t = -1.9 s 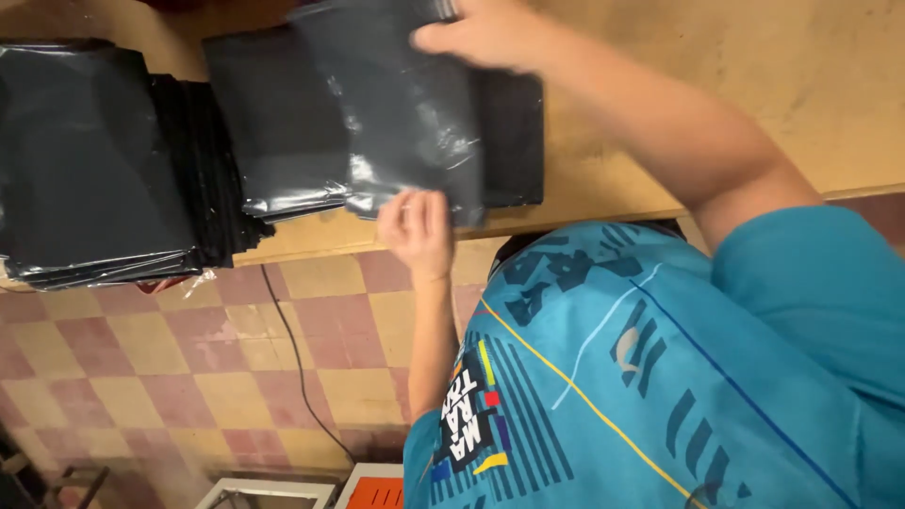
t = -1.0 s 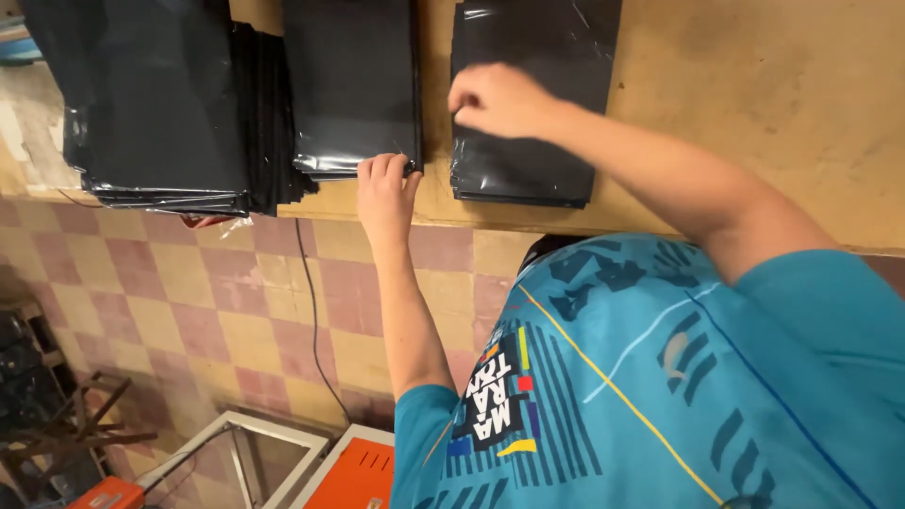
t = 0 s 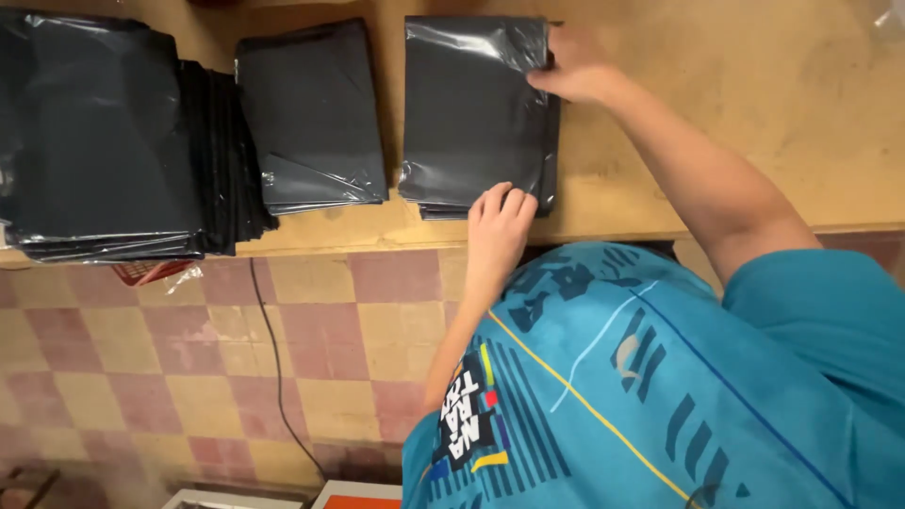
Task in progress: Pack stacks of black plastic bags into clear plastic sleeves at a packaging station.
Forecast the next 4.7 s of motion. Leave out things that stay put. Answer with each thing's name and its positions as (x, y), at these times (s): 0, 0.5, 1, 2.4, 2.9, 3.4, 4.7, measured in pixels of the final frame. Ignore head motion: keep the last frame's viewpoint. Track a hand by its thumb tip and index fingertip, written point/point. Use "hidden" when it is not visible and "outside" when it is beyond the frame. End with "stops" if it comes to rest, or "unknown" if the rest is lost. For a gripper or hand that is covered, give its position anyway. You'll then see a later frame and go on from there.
stack of folded black plastic bags: (481, 124) (489, 130) (505, 138) (702, 166) stops
left hand: (523, 210)/(525, 206) (453, 179)/(419, 166) (445, 163)/(415, 166) outside outside outside outside
right hand: (525, 72)/(527, 56) (536, 76)/(531, 70) (532, 175)/(552, 165) outside outside outside outside

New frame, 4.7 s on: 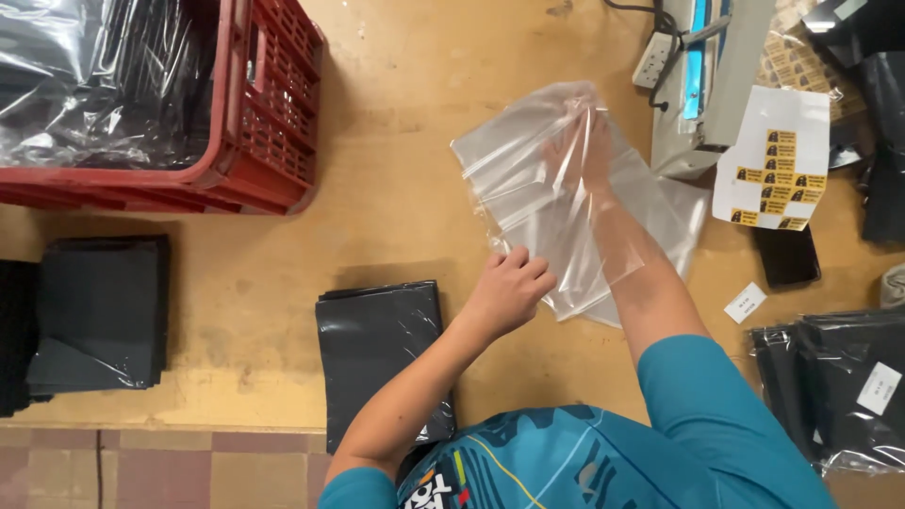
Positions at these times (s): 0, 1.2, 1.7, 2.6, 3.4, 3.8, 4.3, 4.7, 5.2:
clear plastic sleeve: (559, 205) (532, 225) (433, 282) (387, 274) (358, 252) (400, 213) (368, 218) (355, 223) (360, 215)
left hand: (525, 289)/(536, 290) (515, 306)/(524, 305) (367, 347)/(361, 351) (366, 345)/(353, 349) (284, 316)/(277, 322) (313, 285)/(318, 260) (332, 306)/(340, 295) (314, 312)/(321, 306) (329, 290)/(315, 296)
right hand: (552, 144)/(575, 117) (540, 134)/(572, 98) (441, 357)/(439, 327) (399, 327)/(404, 328) (431, 275)/(444, 277) (453, 246)/(438, 245) (446, 264)/(441, 259) (434, 261)/(440, 264) (427, 266)/(443, 263)

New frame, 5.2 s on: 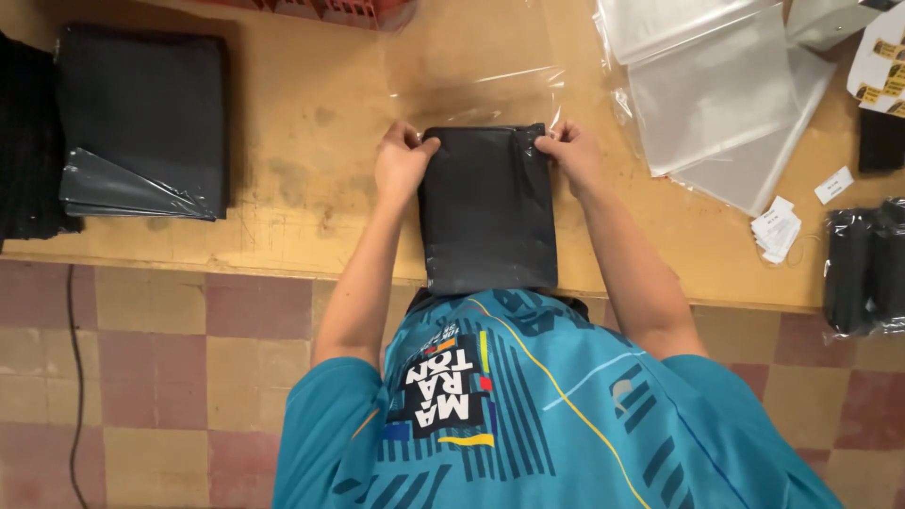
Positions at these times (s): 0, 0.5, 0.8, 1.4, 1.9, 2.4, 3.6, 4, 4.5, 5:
stack of folded black plastic bags: (488, 208) (488, 203) (488, 189) (523, 130) (555, 110) (555, 110) (470, 151) (493, 137) (493, 148) outside
clear plastic sleeve: (474, 71) (479, 79) (479, 101) (516, 102) (556, 127) (556, 127) (478, 164) (499, 156) (500, 166) (482, 25)
small white paper label: hidden hidden hidden hidden hidden (793, 208) (478, 148) (494, 131) (497, 137) (522, 16)
left hand: (434, 142)/(416, 147) (417, 151)/(414, 152) (413, 185)/(410, 185) (408, 65)/(426, 54) (490, 256)/(485, 256) (520, 247)/(515, 228) (506, 253)/(504, 250) (500, 258)/(483, 250) (486, 214)/(477, 224) (122, 349)/(118, 325)
right hand: (534, 141)/(553, 140) (554, 119)/(564, 132) (554, 171)/(562, 168) (687, 36)/(692, 34) (755, 193)/(761, 181) (776, 213)/(794, 202) (517, 213)/(524, 167) (588, 224)/(585, 215) (535, 158)/(541, 162) (523, 144)/(520, 139)

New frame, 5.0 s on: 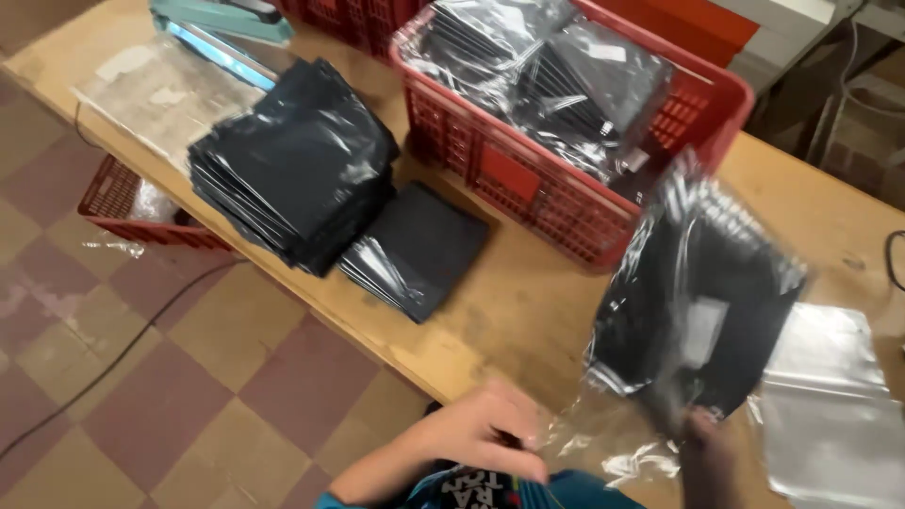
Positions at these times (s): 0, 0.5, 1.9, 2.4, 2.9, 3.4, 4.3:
stack of folded black plastic bags: (693, 304) (514, 15) (489, 32) stops
clear plastic sleeve: (676, 328) (508, 24) (483, 40) stops
small white paper label: (703, 332) (516, 21) (499, 26) (499, 26) (499, 26) (499, 26) hidden
stack of folded black plastic bags: (416, 250) (416, 250) (399, 242) (400, 246) (406, 244) (408, 243) (415, 239)
left hand: (547, 478)/(499, 448) (364, 309)/(345, 326) (390, 306)/(375, 288) (418, 300)/(407, 268) (411, 302)/(404, 274) (406, 290)/(411, 283) (399, 294)/(401, 288)
right hand: (679, 422)/(676, 416) (517, 58)/(518, 63) (452, 250)/(470, 244) (452, 245)/(475, 240) (459, 233)/(472, 236) (462, 233)/(481, 228) (487, 235)/(496, 233)

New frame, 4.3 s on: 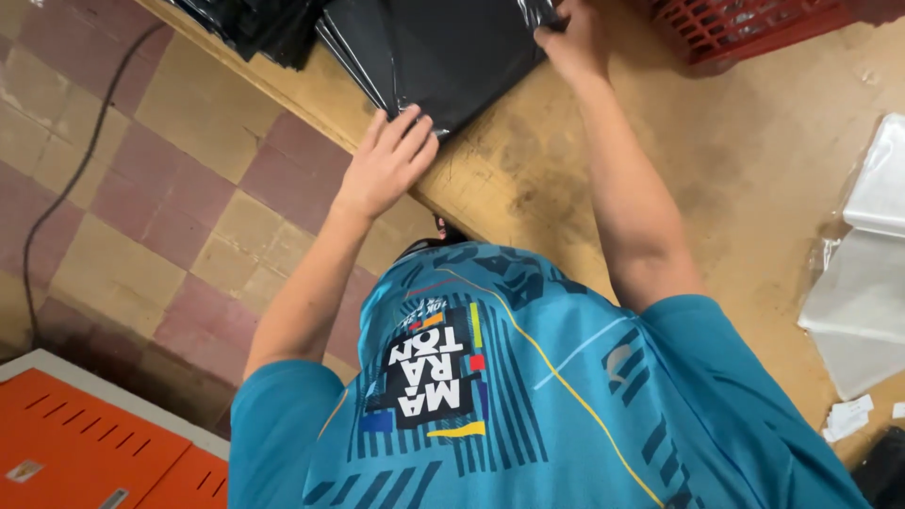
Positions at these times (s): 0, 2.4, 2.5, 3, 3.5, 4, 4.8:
stack of folded black plastic bags: (436, 49) (411, 43) (404, 38) (468, 29) (678, 257) (715, 262) (725, 246)
left hand: (425, 146)/(428, 138) (406, 121)/(406, 116) (382, 122)/(400, 111) (488, 84)/(486, 87) (680, 241)/(700, 214) (717, 263)/(739, 221) outside

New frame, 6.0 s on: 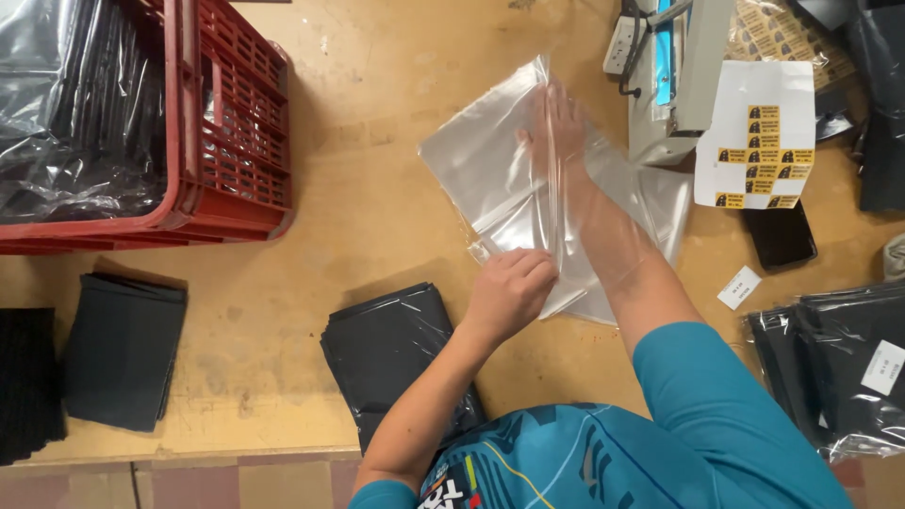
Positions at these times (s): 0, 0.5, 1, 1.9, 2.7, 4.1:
clear plastic sleeve: (556, 212) (554, 204) (549, 193) (544, 220) (560, 175) (399, 329)
left hand: (548, 265)/(546, 272) (556, 285)/(563, 280) (573, 279)/(574, 283) (493, 175)/(466, 132) (489, 185)/(471, 156) (399, 322)/(397, 326)
right hand: (521, 125)/(540, 83) (515, 101)/(530, 90) (517, 90)/(527, 92) (546, 95)/(547, 98) (528, 84)/(532, 89) (416, 336)/(419, 309)

